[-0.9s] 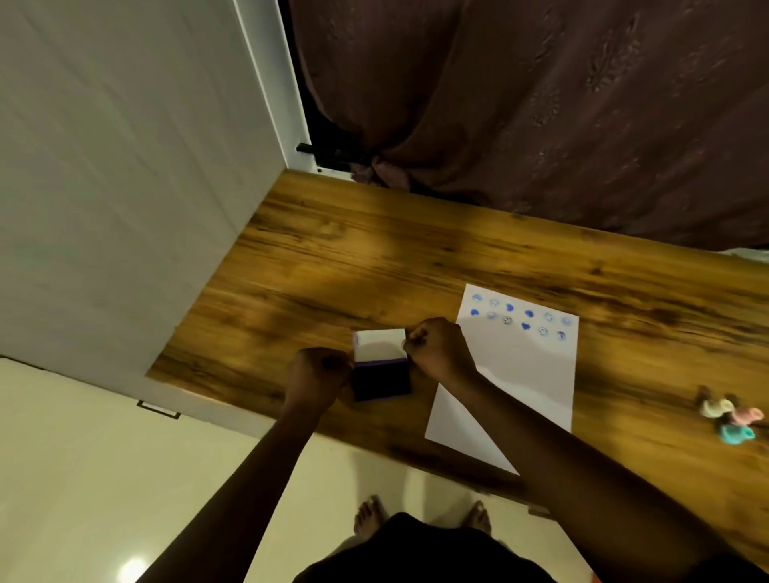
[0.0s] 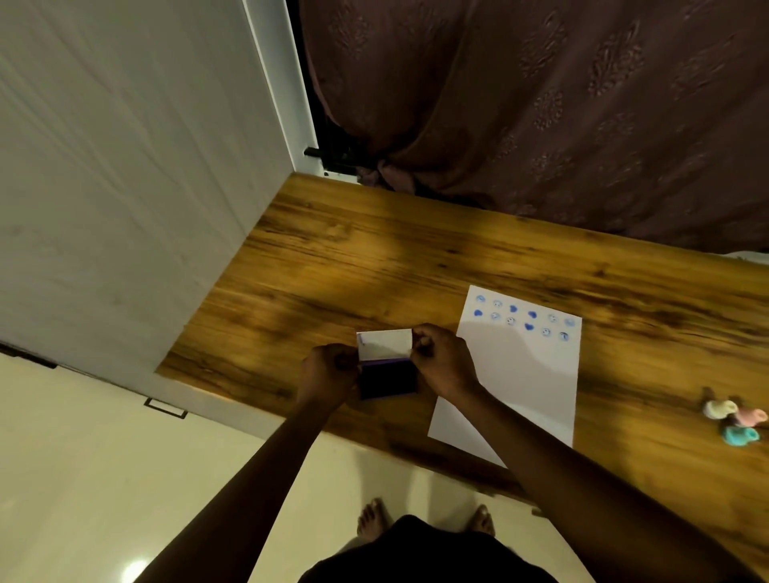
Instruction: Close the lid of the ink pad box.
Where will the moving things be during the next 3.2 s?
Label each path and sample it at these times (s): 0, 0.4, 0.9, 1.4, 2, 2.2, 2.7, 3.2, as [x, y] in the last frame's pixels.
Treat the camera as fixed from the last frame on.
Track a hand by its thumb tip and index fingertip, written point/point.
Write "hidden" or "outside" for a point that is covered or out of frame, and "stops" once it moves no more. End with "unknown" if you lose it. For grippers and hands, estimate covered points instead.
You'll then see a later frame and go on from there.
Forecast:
ink pad box with white lid: [387, 364] [388, 379] [385, 385] [384, 387] [474, 362] [536, 373] [656, 427] [659, 435]
left hand: [355, 368]/[359, 355] [350, 372]/[356, 368] [356, 385]/[353, 372] [360, 390]/[353, 377] [447, 363]/[444, 344] [511, 372]/[506, 347] [631, 418]/[625, 400] [638, 427]/[629, 410]
right hand: [409, 350]/[411, 335] [415, 374]/[408, 362] [410, 383]/[408, 373] [410, 383]/[409, 370] [504, 372]/[510, 353] [567, 387]/[574, 367] [698, 451]/[696, 429] [701, 450]/[696, 434]

